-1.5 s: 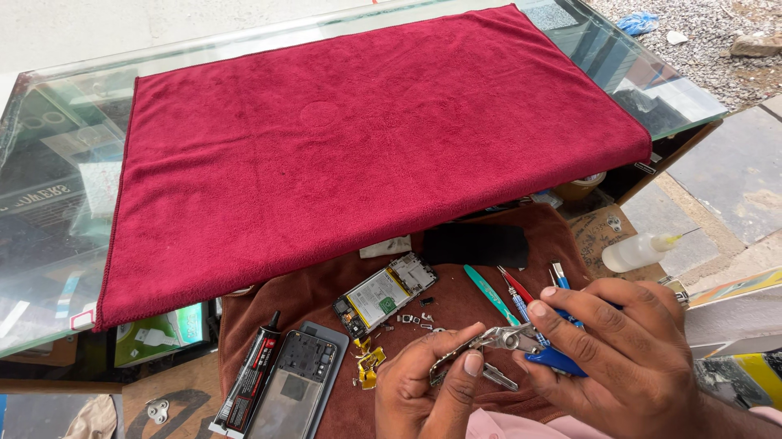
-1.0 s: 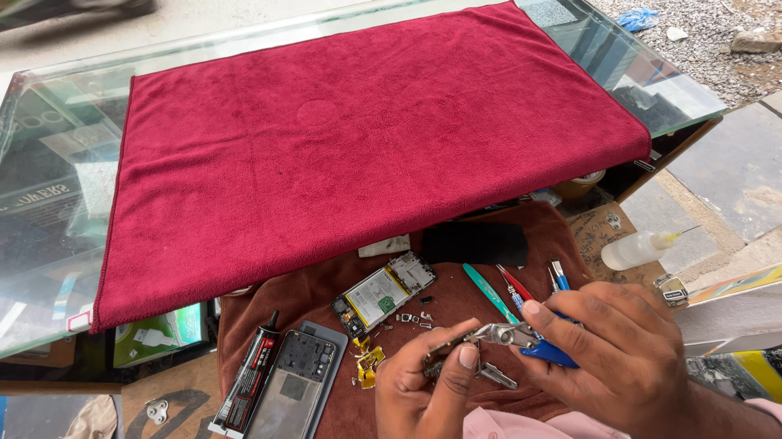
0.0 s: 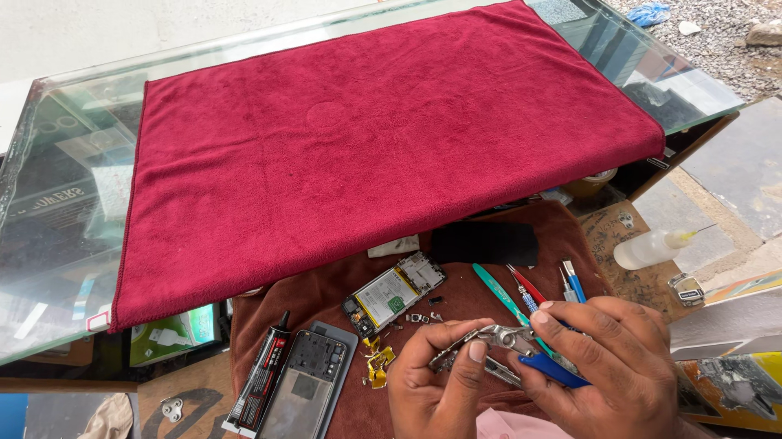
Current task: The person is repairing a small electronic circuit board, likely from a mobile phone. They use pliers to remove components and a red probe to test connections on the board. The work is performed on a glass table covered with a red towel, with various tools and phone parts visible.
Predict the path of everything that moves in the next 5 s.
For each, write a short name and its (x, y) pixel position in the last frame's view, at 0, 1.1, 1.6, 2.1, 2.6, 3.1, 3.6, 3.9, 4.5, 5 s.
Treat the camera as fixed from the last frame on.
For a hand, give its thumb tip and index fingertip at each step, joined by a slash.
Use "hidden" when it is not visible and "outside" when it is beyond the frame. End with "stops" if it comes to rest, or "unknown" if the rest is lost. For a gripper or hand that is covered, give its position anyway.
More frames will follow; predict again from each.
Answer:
small phone circuit board: (455, 350) (457, 356) (458, 359) (457, 363) (439, 339) (456, 372) (452, 372) (450, 372) (445, 372) (385, 337)
blue-handled cutting pliers: (528, 345) (539, 354) (528, 346) (487, 345) (479, 344) (507, 375) (499, 409) (502, 415) (537, 271) (521, 244)
left hand: (480, 342)/(481, 327) (485, 358)/(485, 339) (470, 342)/(485, 346) (469, 348)/(484, 353) (451, 335)/(439, 336) (448, 387)/(448, 340) (473, 437)/(470, 392) (477, 432)/(474, 395) (413, 412)/(426, 326) (369, 352)/(366, 290)
right hand: (521, 359)/(541, 316) (524, 363)/(545, 319) (539, 368)/(534, 319) (544, 370)/(530, 314) (498, 369)/(509, 314) (507, 406)/(517, 340) (536, 412)/(520, 364) (545, 425)/(528, 375) (537, 284)/(549, 253) (516, 272)/(517, 252)

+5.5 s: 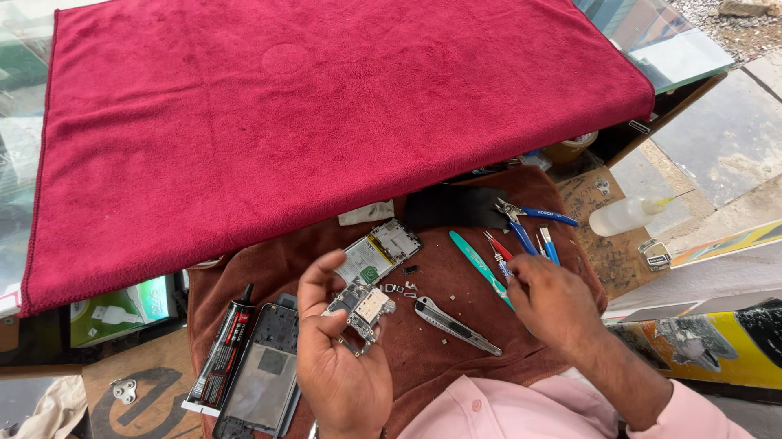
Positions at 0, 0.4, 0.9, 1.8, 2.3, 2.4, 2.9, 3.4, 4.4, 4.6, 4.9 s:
small phone circuit board: (360, 311) (398, 291) (409, 316) (455, 345) (458, 349) (462, 355) (456, 350) (459, 349) (476, 359) stops
red tweezers: (501, 250) (521, 274) (640, 263) (532, 397) (539, 388) (544, 389) (585, 389) (584, 397) (568, 393) (560, 400) (590, 398)
left hand: (334, 310)/(334, 249) (411, 310)/(376, 248) (411, 311)/(395, 303) (475, 347)/(460, 323) (479, 348)/(461, 341) (484, 356)/(465, 348) (467, 350)/(449, 346) (465, 347)/(444, 338) (493, 362)/(447, 308) (493, 356)/(481, 329) (483, 346)/(472, 327)
right hand: (512, 280)/(513, 270) (511, 275)/(514, 264) (614, 291)/(589, 243) (528, 385)/(548, 382) (533, 384)/(546, 365) (533, 382)/(545, 361) (548, 387)/(543, 366) (562, 392)/(568, 366) (553, 395)/(563, 366) (569, 413)/(575, 377) (553, 385)/(565, 366)

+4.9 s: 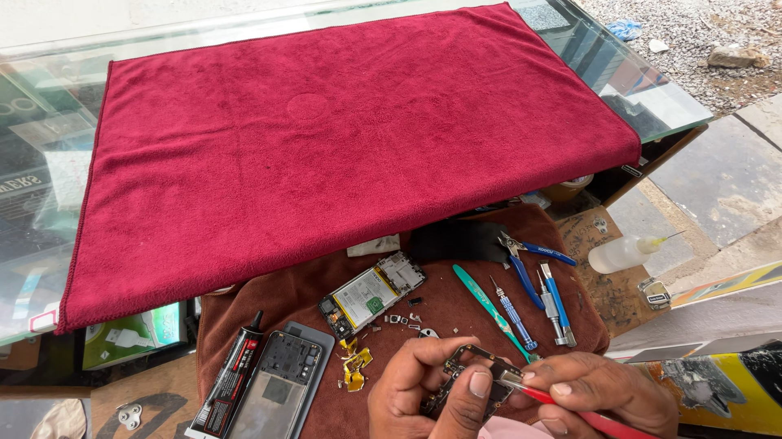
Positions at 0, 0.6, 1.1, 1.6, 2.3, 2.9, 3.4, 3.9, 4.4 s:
small phone circuit board: (477, 383) (483, 383) (482, 382) (468, 382) (471, 381) (469, 377) (462, 374) (471, 378) (468, 375)
red tweezers: (579, 412) (604, 407) (575, 410) (575, 410) (597, 391) (586, 386) (572, 407) (591, 391) (586, 388)
left hand: (479, 366)/(469, 348) (476, 363)/(469, 343) (477, 365)/(457, 366) (483, 370)/(471, 369) (489, 369)/(472, 369) (480, 368)/(467, 365) stops
right hand: (548, 408)/(559, 388) (561, 399)/(562, 381) (556, 409)/(569, 381) (538, 412)/(551, 385) (555, 391)/(555, 379) (552, 379)/(550, 372) (543, 405)/(549, 383) (554, 385)/(554, 376) (551, 382)/(552, 376)

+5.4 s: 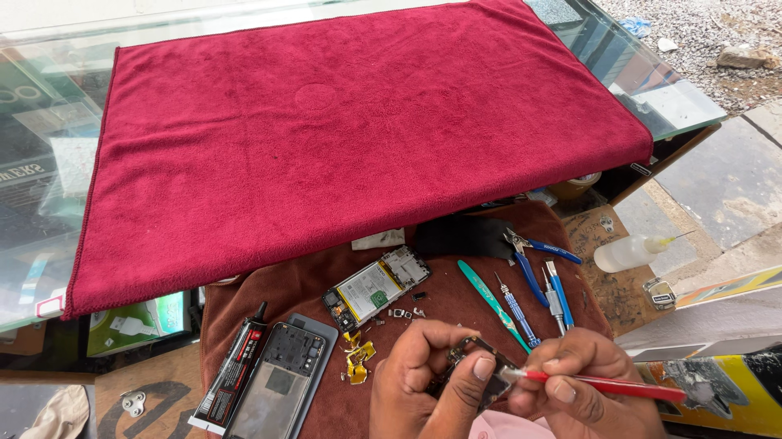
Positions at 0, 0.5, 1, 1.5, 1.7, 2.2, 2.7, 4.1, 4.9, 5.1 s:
small phone circuit board: (477, 370) (478, 366) (484, 368) (496, 377) (495, 377) (495, 395) (499, 392) (464, 357) stops
red tweezers: (596, 384) (586, 402) (588, 403) (599, 399) (592, 401) (572, 407) (575, 405) (574, 409) (542, 403) (553, 403)
left hand: (484, 354)/(474, 345) (485, 373)/(479, 316) (493, 378)/(484, 320) (511, 391)/(495, 334) (510, 389)/(491, 338) (492, 367)/(485, 358) (492, 364)/(488, 358) (474, 348)/(463, 312) (470, 346)/(463, 315) (483, 349)/(467, 321)
right hand: (560, 381)/(557, 369) (558, 403)/(572, 383) (560, 397)/(572, 375) (580, 393)/(587, 364) (558, 403)/(576, 376) (550, 413)/(566, 391) (558, 420)/(569, 390) (538, 392)/(548, 384) (526, 402)/(531, 389) (535, 401)/(545, 384)

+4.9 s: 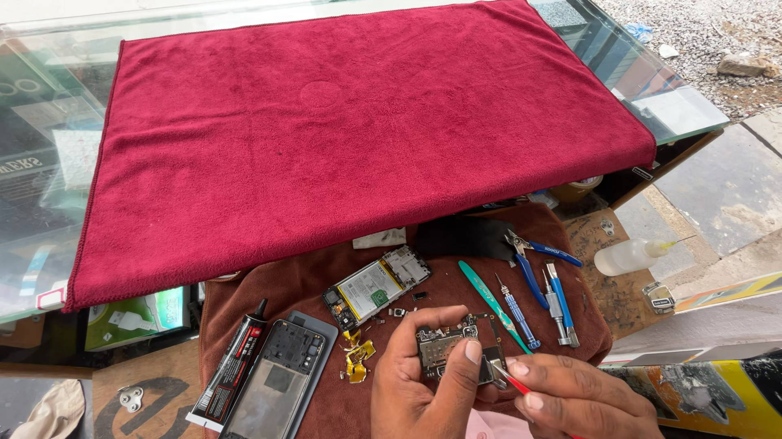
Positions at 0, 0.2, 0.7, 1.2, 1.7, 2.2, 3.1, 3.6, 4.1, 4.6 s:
small phone circuit board: (461, 350) (464, 353) (465, 353) (463, 348) (492, 382) (502, 396) (431, 340) (438, 343) (443, 342) (451, 347)
blue-handled cutting pliers: (530, 251) (530, 251) (530, 251) (530, 251) (530, 251) (530, 251) (530, 251) (530, 251) (554, 264) (535, 362)
red tweezers: (542, 404) (552, 403) (550, 406) (572, 399) (583, 401) (605, 394) (489, 360) stops
left hand: (469, 347)/(463, 316) (483, 350)/(467, 322) (476, 342)/(469, 325) (474, 342)/(453, 321) (490, 352)/(478, 312) (494, 362)/(502, 346) (448, 344)/(417, 287) (452, 349)/(444, 300) (460, 351)/(439, 299) (467, 360)/(463, 309)
right hand: (524, 404)/(529, 391) (533, 404)/(543, 386) (538, 406)/(551, 386) (549, 378)/(554, 362) (557, 383)/(564, 368) (587, 384)/(586, 365) (485, 323)/(491, 303) (517, 300)/(551, 246) (546, 302)/(569, 257) (529, 369)/(533, 305)

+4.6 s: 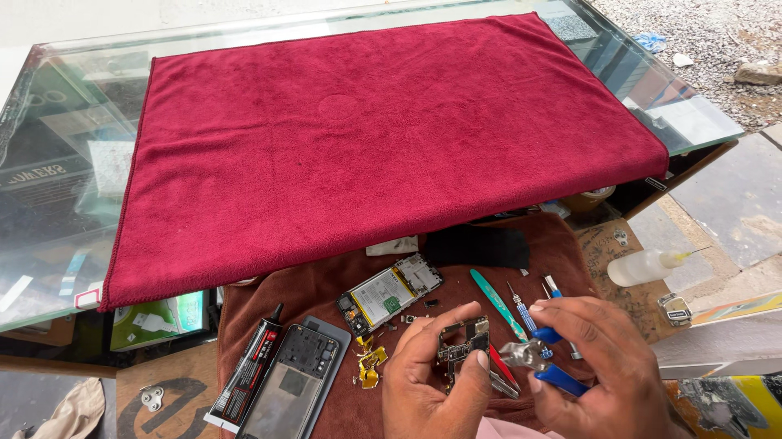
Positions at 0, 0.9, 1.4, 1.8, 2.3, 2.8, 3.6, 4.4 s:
small phone circuit board: (463, 349) (474, 340) (469, 340) (462, 339) (449, 344) (445, 339) (434, 343) (451, 320)
blue-handled cutting pliers: (541, 357) (536, 342) (534, 343) (531, 349) (529, 349) (536, 348) (538, 350) (542, 349)
left hand: (479, 362)/(474, 311) (494, 362)/(471, 304) (485, 353)/(466, 303) (477, 350)/(462, 301) (461, 345)/(451, 304) (458, 343)/(449, 304) (465, 338)/(428, 305) (452, 346)/(449, 311)
right hand: (541, 371)/(544, 308) (511, 365)/(532, 307) (515, 365)/(529, 305) (514, 370)/(527, 309) (520, 373)/(518, 318) (519, 366)/(514, 317) (526, 365)/(534, 309) (532, 366)/(531, 318)

